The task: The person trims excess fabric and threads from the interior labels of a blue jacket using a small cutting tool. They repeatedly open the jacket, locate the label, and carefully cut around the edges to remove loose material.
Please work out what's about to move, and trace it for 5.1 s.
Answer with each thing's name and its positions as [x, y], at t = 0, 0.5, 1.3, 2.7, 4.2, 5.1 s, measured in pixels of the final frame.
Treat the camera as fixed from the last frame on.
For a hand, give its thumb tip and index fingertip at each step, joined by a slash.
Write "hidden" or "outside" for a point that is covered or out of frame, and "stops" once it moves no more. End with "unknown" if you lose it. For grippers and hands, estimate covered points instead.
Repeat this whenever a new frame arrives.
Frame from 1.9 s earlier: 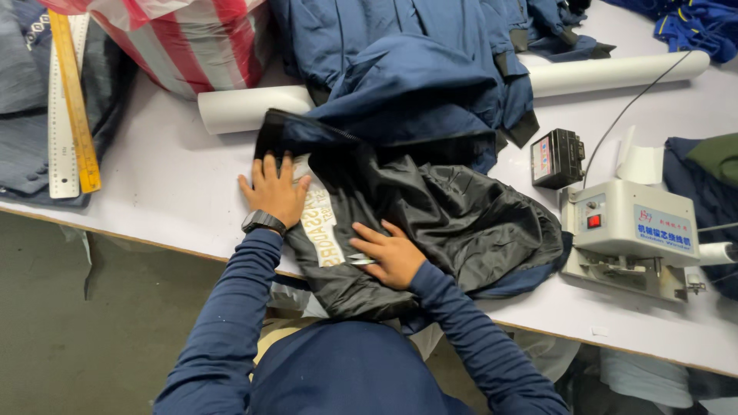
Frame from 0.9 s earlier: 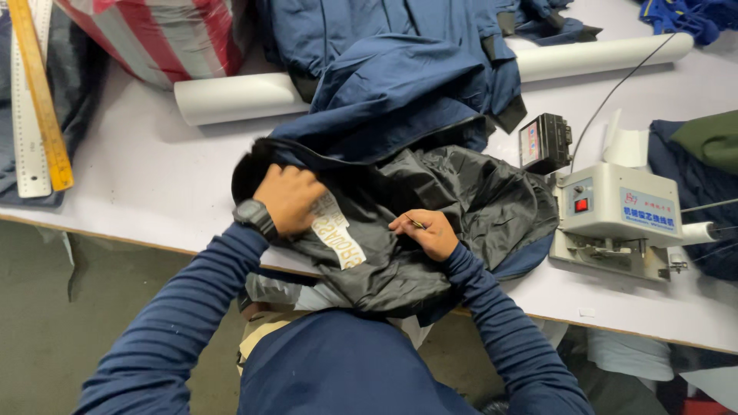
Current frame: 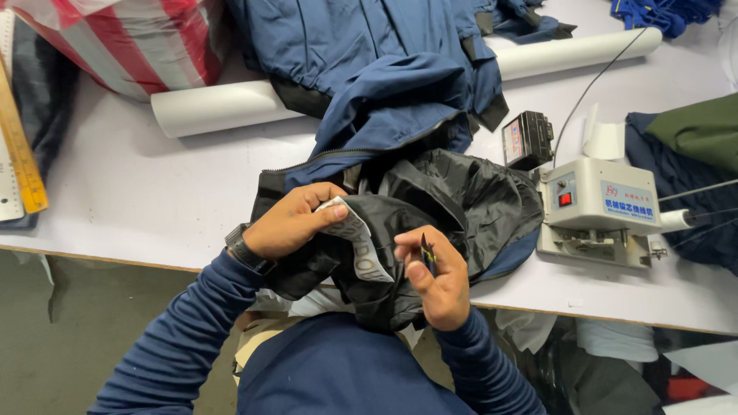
small blue and yellow thread snips: [429, 256] [418, 228] [407, 242] [407, 246] [426, 266] [451, 247]
left hand: [344, 208]/[352, 211] [363, 209]/[380, 190] [368, 211]/[384, 193] [378, 220]/[390, 198] [317, 274]/[339, 286] [368, 262]/[377, 237]
right hand: [413, 258]/[397, 230] [415, 234]/[410, 215] [396, 247]/[407, 229] [398, 249]/[403, 241] [411, 273]/[421, 270] [439, 264]/[430, 238]

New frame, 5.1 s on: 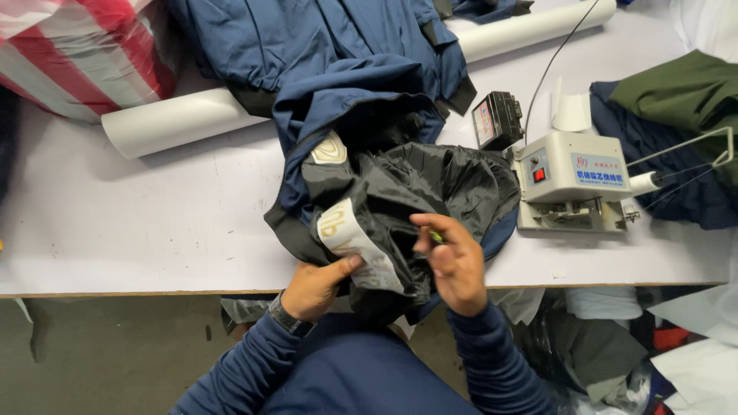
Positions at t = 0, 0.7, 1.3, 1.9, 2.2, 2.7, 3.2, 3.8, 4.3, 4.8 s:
small blue and yellow thread snips: [436, 236] [416, 280] [418, 280] [424, 280] [424, 277] [428, 281] [419, 281] [418, 277] [416, 279] [418, 287]
left hand: [356, 261]/[362, 235] [358, 252]/[363, 223] [367, 252]/[374, 232] [372, 254]/[380, 243] [373, 254]/[381, 240] [367, 254]/[375, 239] stops
right hand: [426, 255]/[415, 229] [399, 281]/[415, 264] [401, 282]/[419, 267] [408, 279]/[424, 267] [409, 277]/[423, 267] [413, 281]/[429, 263] [398, 281]/[411, 264] [396, 278]/[414, 261] [393, 275]/[409, 268] [399, 284]/[412, 271]

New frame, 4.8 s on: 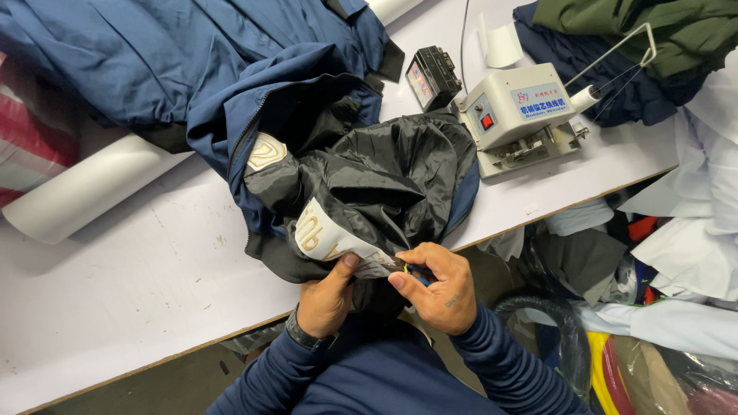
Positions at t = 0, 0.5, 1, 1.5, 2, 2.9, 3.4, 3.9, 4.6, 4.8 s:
small blue and yellow thread snips: [411, 271] [407, 267] [409, 265] [410, 268] [407, 264] [408, 264] [408, 264] [393, 299] [394, 290] [396, 289]
left hand: [349, 256]/[353, 239] [349, 255]/[352, 239] [353, 255]/[355, 238] [356, 259]/[361, 244] [361, 259]/[365, 243] [360, 262]/[363, 241] [361, 261]/[363, 239] [348, 280]/[358, 246] stops
right hand: [392, 275]/[401, 258] [388, 270]/[399, 258] [389, 270]/[401, 257] [389, 271]/[405, 254] [384, 273]/[401, 251] [387, 275]/[404, 252] [386, 273]/[402, 255] [367, 308]/[393, 277] [369, 295]/[392, 272] [371, 294]/[393, 273]

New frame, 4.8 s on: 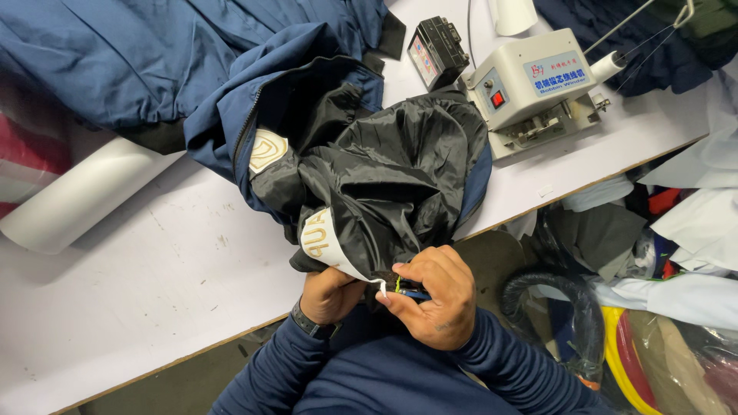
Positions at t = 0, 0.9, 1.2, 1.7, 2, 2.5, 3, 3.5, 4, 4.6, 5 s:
small blue and yellow thread snips: [402, 288] [415, 282] [418, 276] [415, 267] [419, 264] [419, 264] [417, 263] [413, 265] stops
left hand: [355, 272]/[357, 232] [356, 264]/[359, 226] [363, 262]/[363, 227] [374, 264]/[379, 239] [379, 264]/[385, 244] [391, 268]/[395, 251] [395, 269]/[400, 252] [390, 268]/[393, 252] [385, 267]/[390, 254] [386, 264]/[390, 249] [364, 279]/[374, 268]
right hand: [378, 293]/[400, 271] [391, 288]/[410, 266] [398, 280]/[414, 261] [397, 272]/[410, 258] [399, 271]/[416, 256] [398, 270]/[416, 256] [394, 265]/[413, 251] [391, 268]/[407, 255] [394, 269]/[408, 263] [388, 264]/[406, 254] [390, 275]/[404, 252]

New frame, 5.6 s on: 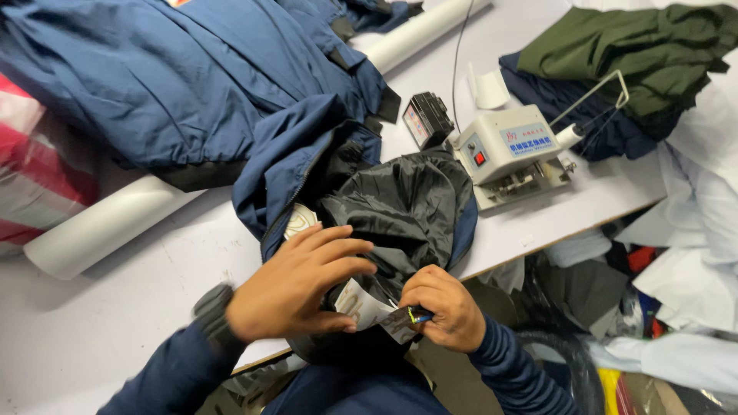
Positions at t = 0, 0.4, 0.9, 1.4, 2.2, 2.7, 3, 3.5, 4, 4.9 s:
small blue and yellow thread snips: [416, 316] [426, 289] [430, 273] [411, 272] [398, 289] [401, 286] [404, 286] [410, 292] [408, 292] [417, 297]
left hand: [352, 330]/[364, 275] [356, 296]/[364, 276] [349, 261]/[358, 235] [349, 273]/[358, 262] [353, 273]/[356, 261] [355, 276]/[354, 264] [356, 276]/[359, 266] [359, 287]/[362, 273] [365, 290]/[365, 278] [372, 299]/[366, 283]
right hand: [415, 322]/[406, 304] [421, 296]/[414, 273] [416, 285]/[422, 260] [397, 283]/[402, 262] [379, 296]/[393, 272] [384, 293]/[398, 275] [386, 290]/[401, 277] [394, 299]/[406, 281] [390, 297]/[406, 283] [398, 307]/[412, 291]

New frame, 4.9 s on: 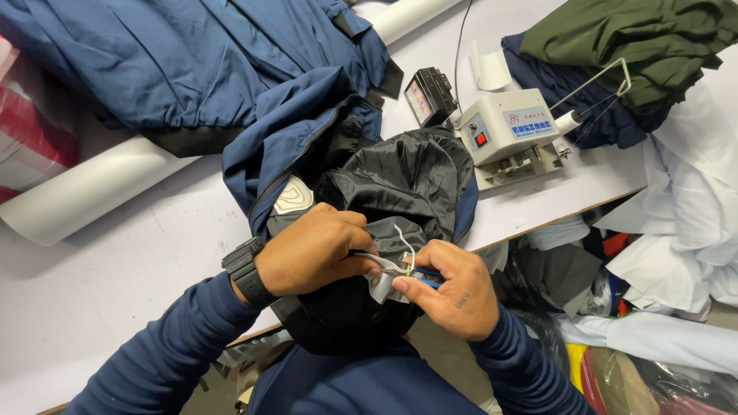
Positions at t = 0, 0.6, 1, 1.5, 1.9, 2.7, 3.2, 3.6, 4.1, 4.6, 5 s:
right hand: [399, 283]/[413, 269] [400, 282]/[414, 267] [403, 283]/[414, 269] [408, 284]/[421, 271] [406, 286]/[416, 273] [403, 289]/[416, 278] [402, 292]/[413, 277] [402, 291]/[413, 276] [410, 292]/[421, 278] stops

